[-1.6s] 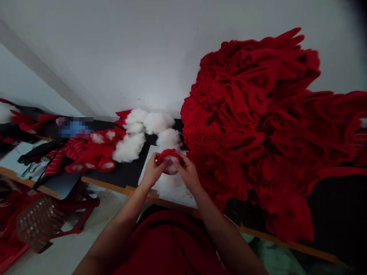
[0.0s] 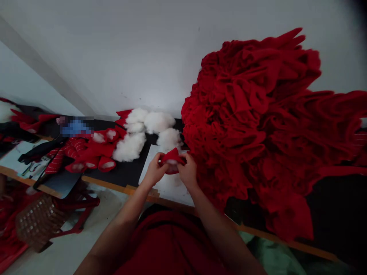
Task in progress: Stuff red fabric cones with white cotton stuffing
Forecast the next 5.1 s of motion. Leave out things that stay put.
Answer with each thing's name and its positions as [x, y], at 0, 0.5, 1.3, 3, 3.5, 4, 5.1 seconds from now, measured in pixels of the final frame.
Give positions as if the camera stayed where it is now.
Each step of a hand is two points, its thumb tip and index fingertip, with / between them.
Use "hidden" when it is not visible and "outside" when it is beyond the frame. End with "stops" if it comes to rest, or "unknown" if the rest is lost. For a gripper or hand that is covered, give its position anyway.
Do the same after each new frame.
red fabric cone: [172, 160] [171, 160] [164, 153] [152, 159] [150, 158] [169, 147] [169, 151]
left hand: [167, 164]/[167, 159] [163, 162]/[164, 155] [159, 148]/[166, 145] [144, 149]/[150, 149] [146, 149]/[153, 148] [166, 140]/[172, 141] [162, 145]/[170, 145]
right hand: [179, 163]/[177, 158] [177, 161]/[177, 156] [163, 168]/[159, 155] [171, 167]/[165, 161] unknown

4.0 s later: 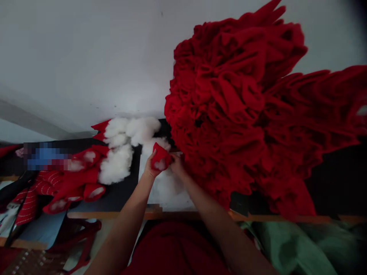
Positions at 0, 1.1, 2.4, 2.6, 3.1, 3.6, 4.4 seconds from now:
red fabric cone: [161, 158] [161, 168] [140, 186] [141, 185] [134, 186] [154, 179] [161, 164]
white cotton clump: [158, 146] [154, 157] [154, 157] [154, 157] [152, 158] [149, 157] [154, 163]
left hand: [156, 151]/[163, 150] [151, 163]/[161, 162] [127, 178]/[134, 176] [130, 176]/[136, 174] [123, 177]/[129, 175] [146, 171]/[153, 168] [153, 157]/[160, 156]
right hand: [168, 157]/[168, 158] [166, 181]/[154, 173] [175, 175]/[171, 173] [174, 183]/[170, 180] [170, 166]/[166, 160] [162, 162]/[160, 160] [172, 170]/[164, 164]

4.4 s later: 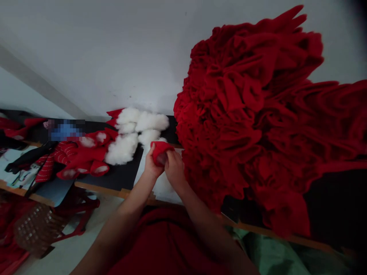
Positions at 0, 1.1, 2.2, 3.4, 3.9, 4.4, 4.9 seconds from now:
red fabric cone: [161, 152] [166, 161] [163, 156] [158, 159] [157, 158] [154, 158] [154, 159]
left hand: [155, 144]/[161, 145] [156, 164]/[157, 164] [160, 169]/[157, 155] [150, 151]/[159, 153] [150, 153]/[159, 151] [151, 152]/[156, 153] [144, 151]/[156, 153]
right hand: [169, 158]/[163, 152] [172, 161]/[170, 157] [167, 166]/[168, 151] [161, 175]/[152, 162] [161, 176]/[153, 164] [162, 175]/[155, 163] [160, 176]/[152, 169]

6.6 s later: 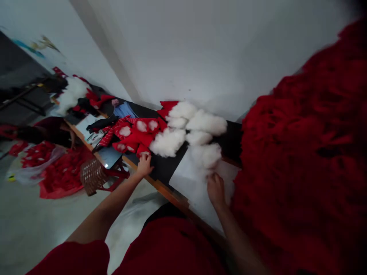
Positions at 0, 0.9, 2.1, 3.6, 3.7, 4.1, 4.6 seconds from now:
red fabric cone: hidden [166, 106] [191, 175] [193, 181] [192, 181] [192, 182] [198, 174]
small white cotton tuft: hidden hidden [216, 182] [228, 175] [224, 178] [196, 189] hidden
left hand: [153, 167]/[153, 158] [165, 106]/[163, 106] [207, 178]/[203, 173] [194, 193]/[194, 183] [190, 192]/[192, 185] [189, 184]/[190, 180] [209, 188]/[207, 183]
right hand: [210, 181]/[205, 177] [205, 176]/[212, 170] [224, 182]/[224, 175] [233, 177]/[234, 172] [230, 179]/[230, 175] [201, 191]/[199, 188] [206, 176]/[204, 172]

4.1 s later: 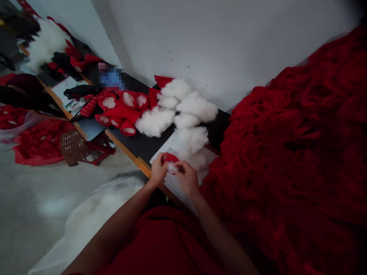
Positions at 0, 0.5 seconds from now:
red fabric cone: [170, 160] [176, 154]
left hand: [167, 162]/[169, 159] [183, 167]/[183, 162]
right hand: [176, 169]/[174, 167] [184, 156]/[182, 153]

